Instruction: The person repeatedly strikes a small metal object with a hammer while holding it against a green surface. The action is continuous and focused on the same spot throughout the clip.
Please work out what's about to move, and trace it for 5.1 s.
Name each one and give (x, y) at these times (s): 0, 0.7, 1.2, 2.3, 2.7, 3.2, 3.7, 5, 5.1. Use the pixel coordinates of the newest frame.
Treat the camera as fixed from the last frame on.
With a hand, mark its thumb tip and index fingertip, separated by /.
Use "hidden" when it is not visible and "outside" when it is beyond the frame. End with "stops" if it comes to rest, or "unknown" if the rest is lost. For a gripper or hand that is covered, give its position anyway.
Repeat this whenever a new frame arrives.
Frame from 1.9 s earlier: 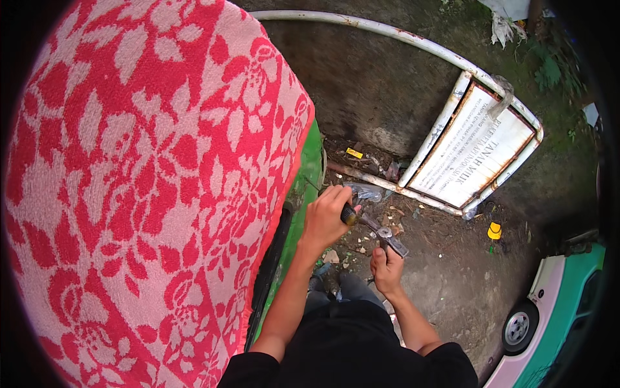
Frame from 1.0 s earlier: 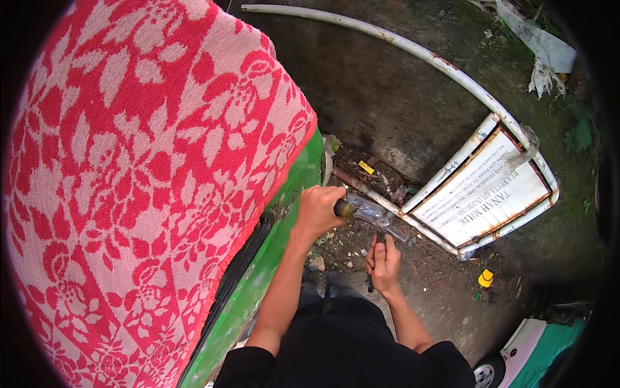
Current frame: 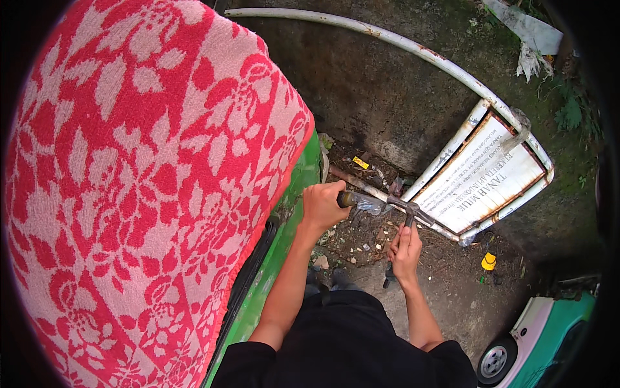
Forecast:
metal hammer with wrapped handle: (408, 223) (393, 218) (386, 224) (428, 224) (398, 222) (385, 218) (395, 211) (438, 229) (429, 227)
right hand: (406, 225)/(395, 229) (393, 222)/(385, 225) (390, 228)/(386, 229) (431, 228)/(411, 232) (397, 225)/(386, 229) (383, 221)/(376, 227) (396, 214)/(382, 222) (448, 229)/(424, 232) (438, 229)/(416, 234)

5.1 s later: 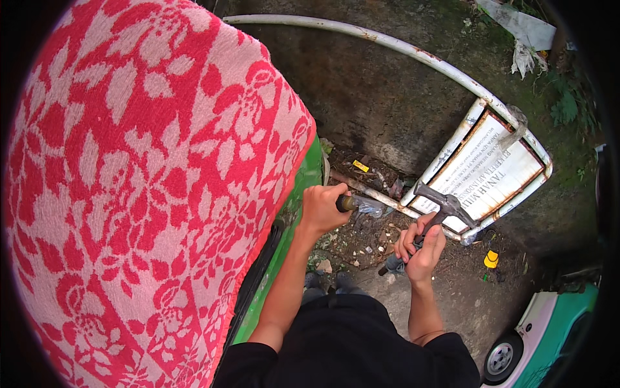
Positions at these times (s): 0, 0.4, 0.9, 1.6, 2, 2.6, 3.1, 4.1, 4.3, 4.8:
metal hammer with wrapped handle: (431, 224) (409, 219) (435, 228) (390, 238) (395, 222) (403, 227) (393, 225) (442, 212) (424, 210) (411, 211)
screwdriver with black and yellow handle: (343, 203) (341, 203) (340, 202) (347, 212) (347, 218) (351, 217) (340, 220) (343, 214) (345, 210) (340, 202)
left hand: (349, 203)/(344, 197) (346, 204)/(341, 198) (346, 203)/(340, 196) (348, 210)/(347, 206) (347, 217)/(345, 213) (350, 212)/(343, 207) (342, 210)/(338, 211) (342, 206)/(336, 207) (346, 201)/(340, 202) (343, 195)/(336, 197)
right hand: (440, 225)/(419, 232) (411, 219)/(396, 230) (433, 228)/(410, 233) (390, 239)/(382, 239) (398, 227)/(384, 234) (405, 231)/(394, 241) (395, 231)/(387, 240) (432, 223)/(414, 224) (423, 219)/(407, 225) (411, 219)/(399, 228)

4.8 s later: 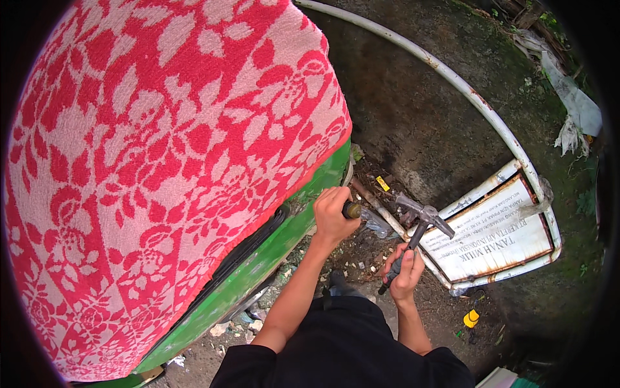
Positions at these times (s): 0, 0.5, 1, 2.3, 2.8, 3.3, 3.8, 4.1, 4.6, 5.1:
metal hammer with wrapped handle: (413, 242) (409, 243) (401, 245) (409, 250) (398, 237) (407, 231) (418, 236) (415, 236) (402, 242) (405, 227)
screwdriver with black and yellow handle: (350, 210) (352, 209) (353, 208) (351, 204) (347, 202) (352, 199) (357, 208) (355, 207) (350, 201) (339, 191)
left hand: (355, 204)/(347, 203) (354, 205)/(346, 202) (356, 205)/(348, 201) (354, 198)/(346, 198) (351, 198)/(344, 195) (356, 198)/(348, 194) (359, 206)/(354, 203) (357, 203)/(352, 200) (354, 198)/(347, 195) (345, 188)/(337, 188)
right hand: (410, 250)/(396, 255) (406, 250)/(391, 254) (397, 252)/(385, 259) (405, 256)/(397, 262) (394, 245)/(389, 250) (401, 241)/(394, 244) (416, 242)/(403, 253) (413, 243)/(400, 253) (402, 248)/(391, 258) (398, 234)/(387, 241)

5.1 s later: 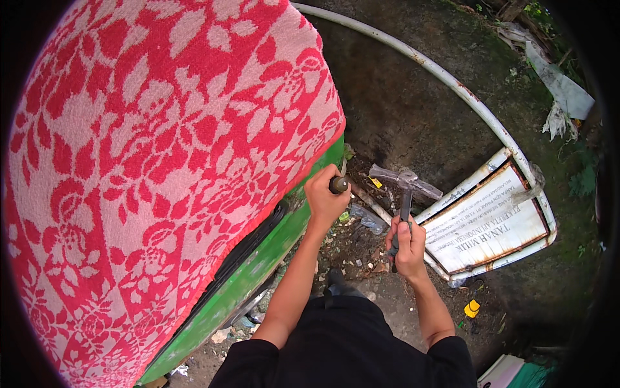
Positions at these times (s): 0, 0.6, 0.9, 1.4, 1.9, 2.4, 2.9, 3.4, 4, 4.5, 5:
metal hammer with wrapped handle: (404, 214) (394, 216) (402, 228) (383, 218) (408, 216) (409, 223) (417, 229) (424, 231) (414, 233) (401, 240) (396, 238)
screwdriver with black and yellow handle: (337, 184) (337, 186) (335, 180) (320, 185) (351, 201) (344, 203) (353, 215) (359, 222) (347, 225) (360, 215) (361, 205)
left hand: (342, 182)/(334, 182) (339, 182)/(332, 183) (343, 177)/(332, 178) (332, 186)/(323, 187) (355, 199)/(348, 196) (346, 202)/(342, 198) (356, 215)/(355, 206) (362, 213)/(358, 214) (350, 226)/(352, 216) (359, 220)/(362, 208) (354, 208)/(357, 201)
right hand: (398, 222)/(387, 230) (395, 226)/(391, 232) (402, 234)/(395, 247) (383, 225)/(382, 240) (409, 220)/(397, 234) (410, 226)/(397, 238) (419, 232)/(406, 244) (426, 234)/(412, 246) (418, 235)/(404, 246) (405, 241)/(392, 253) (402, 238)/(389, 250)

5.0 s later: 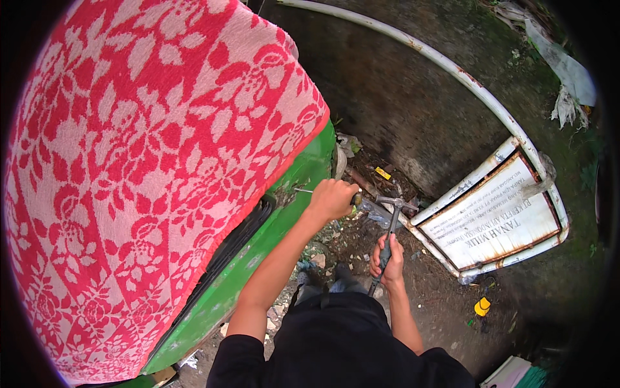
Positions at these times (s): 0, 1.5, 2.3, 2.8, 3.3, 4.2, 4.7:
metal hammer with wrapped handle: (389, 234) (410, 225) (405, 214) (411, 213) (409, 216) (401, 209) (395, 218)
screwdriver with black and yellow handle: (354, 199) (351, 185) (352, 184) (353, 183) (352, 183) (347, 188) (354, 186)
left hand: (347, 202)/(349, 195) (344, 190)/(344, 183) (345, 186)/(346, 181) (344, 187)/(346, 182) (343, 187)/(345, 182) (342, 193)/(342, 185) (350, 192)/(348, 184)
right hand: (396, 234)/(383, 247) (416, 219)/(405, 230) (406, 206)/(394, 217) (416, 204)/(403, 214) (413, 208)/(400, 217) (406, 204)/(396, 215) (401, 211)/(391, 225)

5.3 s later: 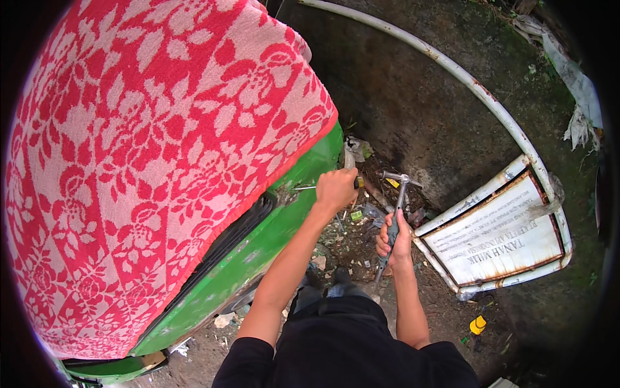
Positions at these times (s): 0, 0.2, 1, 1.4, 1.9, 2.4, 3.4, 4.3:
metal hammer with wrapped handle: (396, 215) (425, 208) (400, 219) (402, 221) (421, 212) (415, 221) (396, 231) hidden
screwdriver with black and yellow handle: (356, 181) (357, 181) (357, 184) (356, 187) (357, 185) (355, 187) (345, 211) (342, 222)
left hand: (351, 189)/(350, 179) (351, 187)/(349, 179) (353, 191)/(350, 182) (351, 195)/(350, 185) (349, 193)/(350, 184) (348, 194)/(348, 185) (350, 208)/(346, 205) (350, 216)/(344, 215)
right hand: (404, 209)/(392, 224) (431, 203)/(417, 213) (407, 213)/(395, 227) (408, 218)/(396, 232) (426, 209)/(413, 222) (421, 215)/(408, 228) (403, 227)/(391, 240) unknown

